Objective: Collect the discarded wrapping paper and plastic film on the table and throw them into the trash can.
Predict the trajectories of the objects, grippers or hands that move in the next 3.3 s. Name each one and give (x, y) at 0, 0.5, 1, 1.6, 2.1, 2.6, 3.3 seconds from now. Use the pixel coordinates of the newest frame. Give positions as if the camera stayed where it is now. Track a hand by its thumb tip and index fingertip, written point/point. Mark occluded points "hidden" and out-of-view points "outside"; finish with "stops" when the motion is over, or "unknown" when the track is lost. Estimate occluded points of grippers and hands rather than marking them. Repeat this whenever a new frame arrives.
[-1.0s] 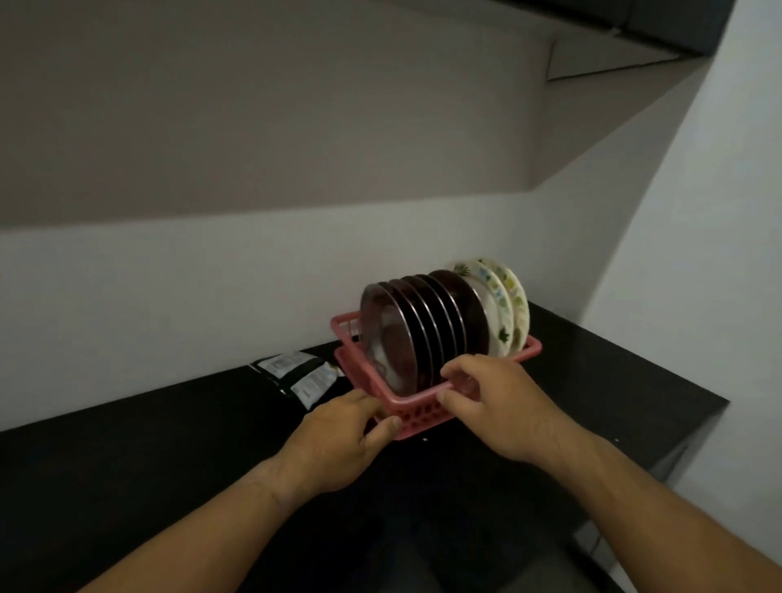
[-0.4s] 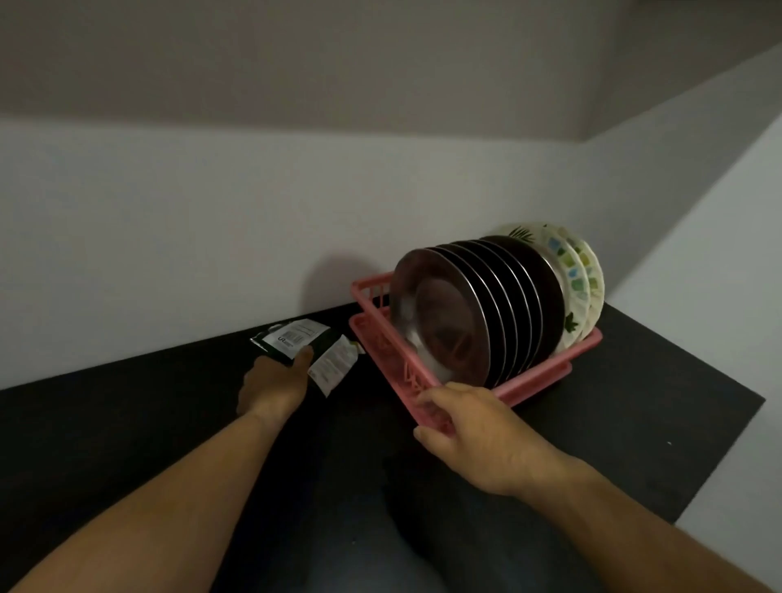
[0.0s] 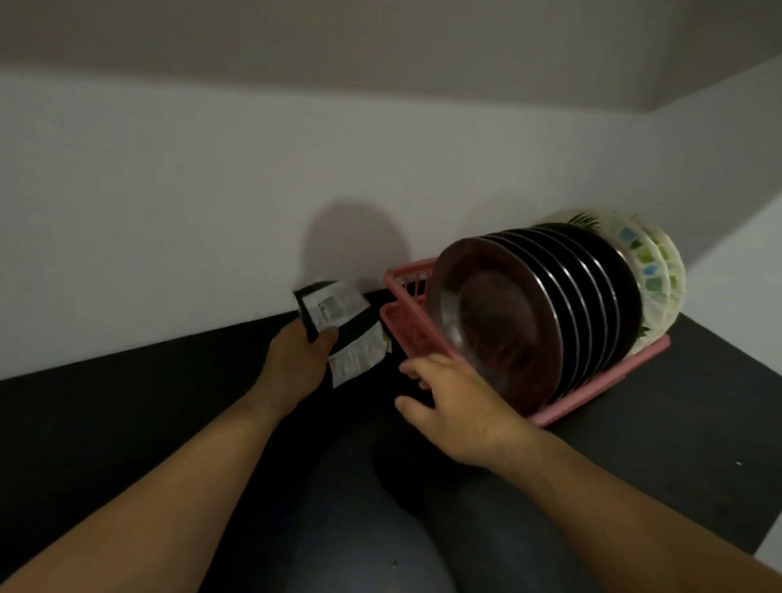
black and white plastic snack wrapper: (342, 331) (357, 456) (336, 423) (273, 368) (278, 364) (304, 367) (463, 481)
crumpled white paper: hidden (327, 339) (327, 339) (327, 334) (333, 369) (354, 375) (545, 452)
left hand: (334, 324)/(333, 314) (339, 434)/(353, 426) (352, 437)/(355, 400) (278, 352)/(281, 394) (294, 350)/(280, 384) (297, 381)/(308, 359) (474, 468)/(457, 452)
right hand: (393, 394)/(395, 356) (360, 412)/(349, 393) (337, 390)/(317, 382) (321, 338)/(331, 313) (332, 359)/(333, 353) (367, 373)/(345, 346) (520, 472)/(524, 467)

